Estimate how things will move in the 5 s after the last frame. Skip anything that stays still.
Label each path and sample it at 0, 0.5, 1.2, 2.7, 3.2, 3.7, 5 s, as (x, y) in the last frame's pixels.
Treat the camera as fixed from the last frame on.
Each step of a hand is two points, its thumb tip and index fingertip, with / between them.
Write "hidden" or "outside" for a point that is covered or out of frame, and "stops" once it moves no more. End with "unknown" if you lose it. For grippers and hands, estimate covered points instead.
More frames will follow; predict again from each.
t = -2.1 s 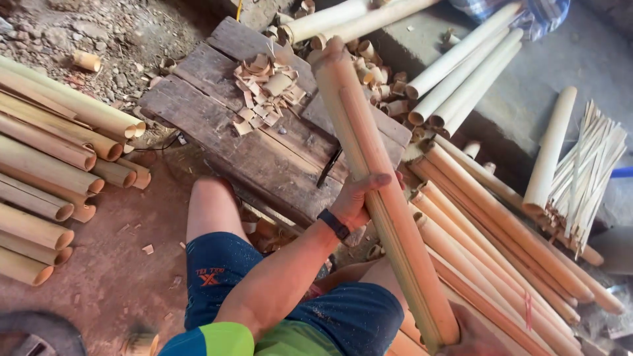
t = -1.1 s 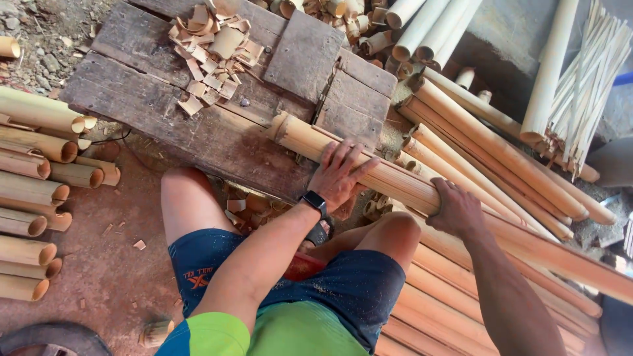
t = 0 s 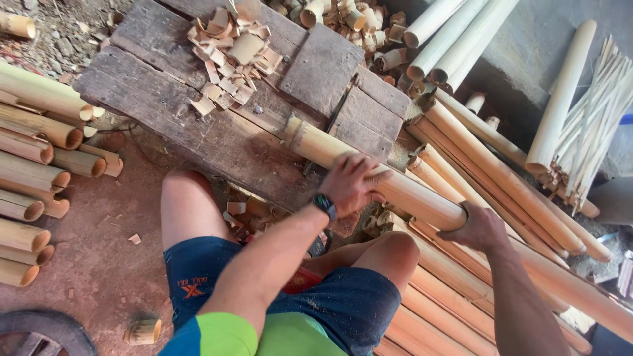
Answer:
bamboo tube with a dark node ring: (460, 220) (460, 219) (452, 224) (7, 178) stops
thin bamboo measuring stick: hidden hidden hidden (494, 275) (406, 349) outside outside
short bamboo offcut with a node: hidden (303, 137) (275, 126) (275, 126) hidden hidden hidden
left hand: (384, 205)/(390, 175) (383, 204)/(393, 171) (335, 177)/(344, 155) (224, 100)/(221, 107) unknown
right hand: (438, 235)/(457, 212) (438, 235)/(457, 212) (440, 243)/(463, 207) (449, 339)/outside (391, 355)/outside outside outside

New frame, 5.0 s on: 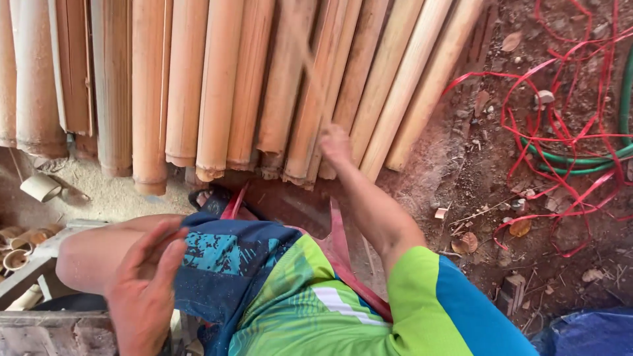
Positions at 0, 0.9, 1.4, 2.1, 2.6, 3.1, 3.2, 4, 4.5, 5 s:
thin bamboo measuring stick: (329, 129) (341, 179) (342, 166) (219, 199) (165, 240) outside outside outside hidden hidden
pale cracked bamboo tube: (358, 84) (363, 72) (299, 119) (211, 231) (167, 254) outside outside outside outside outside
left hand: (188, 246)/(178, 221) (204, 250)/(196, 231) (253, 268)/(250, 240) outside/(57, 355) outside outside outside (69, 346)/outside (56, 342)/outside (55, 345)/outside
right hand: (326, 134)/(324, 132) (319, 184)/(325, 192) (318, 204)/(340, 181) (230, 223)/(213, 203) (222, 217)/(177, 200) (35, 285)/outside (29, 281)/outside (34, 297)/outside (25, 315)/outside outside

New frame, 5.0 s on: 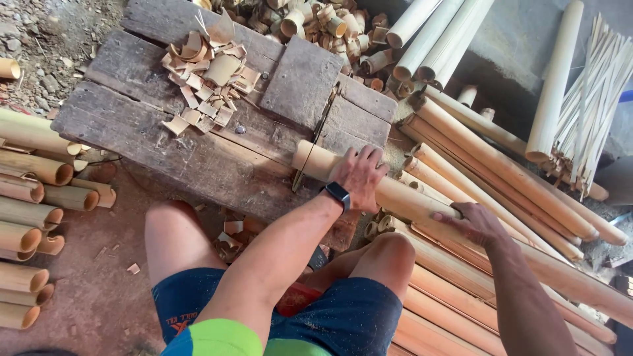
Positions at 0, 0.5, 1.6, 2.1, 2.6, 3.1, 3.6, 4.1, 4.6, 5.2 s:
thin bamboo measuring stick: hidden hidden (451, 231) (439, 239) (428, 246) (416, 254) (467, 216) (475, 217) (479, 212) (483, 219)
pale cracked bamboo tube: (460, 222) (452, 237) (456, 231) (457, 246) (561, 254) (403, 225) (461, 228) (465, 228) (464, 220) (469, 222)
left hand: (374, 205)/(377, 166) (312, 155)/(301, 142) (352, 162)/(335, 138) (366, 192)/(350, 173) (432, 189)/(415, 115) (373, 157)/(376, 147) (390, 216)/(383, 205) (376, 205)/(378, 169) (381, 209)/(376, 163) (389, 205)/(381, 170)
right hand: (433, 218)/(451, 223) (434, 237)/(447, 228) (462, 227)/(460, 212) (522, 267)/(515, 248) (579, 292)/(576, 265) (461, 329)/(434, 284) (433, 238)/(448, 204) (442, 240)/(451, 208) (445, 237)/(451, 206) (439, 239)/(457, 216)

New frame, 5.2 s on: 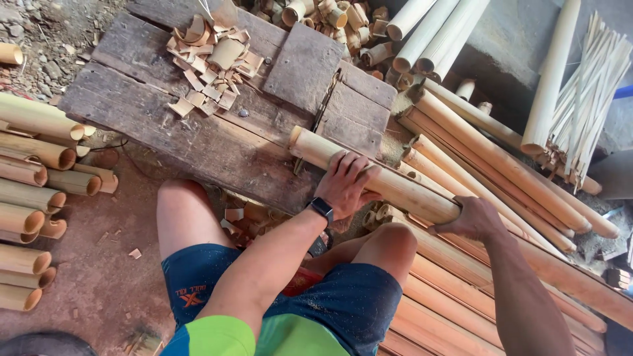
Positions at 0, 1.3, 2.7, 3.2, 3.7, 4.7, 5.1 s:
thin bamboo measuring stick: (475, 213) hidden hidden (489, 221) (440, 312) (448, 301) (451, 298)
pale cracked bamboo tube: (460, 216) (471, 221) (72, 146) outside hidden hidden hidden
thick tan bamboo tube: (502, 160) (502, 160) (502, 160) (502, 160) (502, 160) (519, 163) (525, 170)
split bamboo tube: (490, 173) (490, 173) (490, 173) (490, 173) (490, 173) (490, 173) (506, 184)
left hand: (381, 198)/(374, 163) (345, 187)/(361, 146) (154, 244)/(134, 240) (36, 163)/outside (315, 235)/(316, 224) (457, 100)/(431, 90) (471, 124)/(454, 125)
right hand: (431, 232)/(449, 210) (453, 209)/(470, 222) unknown

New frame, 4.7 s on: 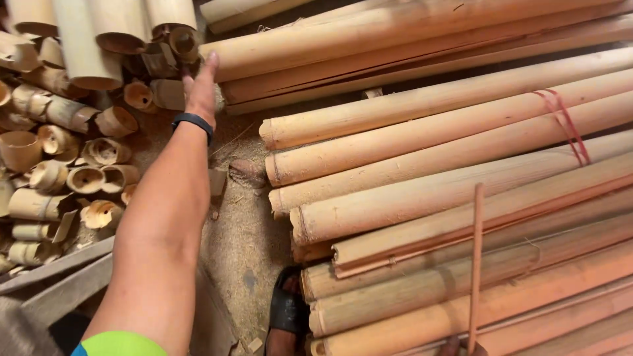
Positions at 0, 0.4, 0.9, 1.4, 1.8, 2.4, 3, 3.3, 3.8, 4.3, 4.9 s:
thin bamboo measuring stick: (477, 321) (482, 286) (506, 317) outside outside outside outside outside outside outside outside
thick tan bamboo tube: (405, 30) (417, 45) (575, 214) (527, 240) (560, 270) (555, 309) (576, 328) outside outside outside outside
split bamboo tube: (410, 61) (418, 82) (536, 220) (567, 264) outside outside outside outside outside outside hidden
left hand: (217, 59)/(190, 73) (260, 86)/(251, 105) outside outside outside outside outside outside outside outside unknown

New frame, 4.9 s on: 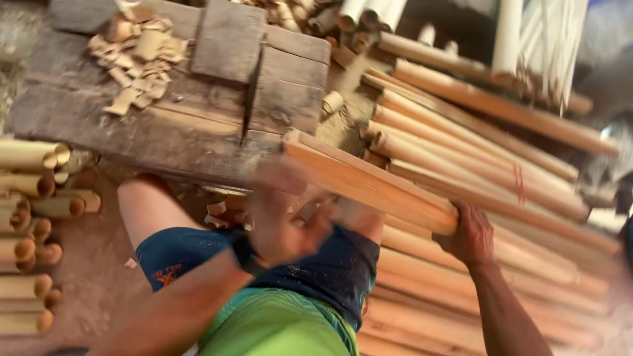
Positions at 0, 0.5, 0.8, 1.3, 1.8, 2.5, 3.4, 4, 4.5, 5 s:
thin bamboo measuring stick: (445, 203) (418, 182) (423, 178) hidden hidden hidden hidden (460, 150) (446, 140) hidden
thick tan bamboo tube: (440, 216) (413, 202) (411, 197) (418, 191) (418, 183) (429, 168) (429, 162) (432, 155) (435, 152) (436, 162)
left hand: (321, 200)/(309, 174) (318, 180)/(329, 156) (320, 189)/(325, 151) (320, 186)/(320, 147) (325, 184)/(322, 146) (325, 169)/(312, 134) (329, 163)/(321, 124) (327, 156)/(321, 121) (332, 154)/(321, 117) (330, 170)/(320, 125)
right hand: (436, 228)/(452, 201) (423, 225)/(431, 189) (424, 220)/(436, 182) (431, 218)/(439, 181) (429, 210)/(438, 176) (423, 193)/(435, 161) (427, 187)/(438, 156) (425, 184)/(437, 147) (419, 174)/(434, 145) (426, 167)/(445, 159)

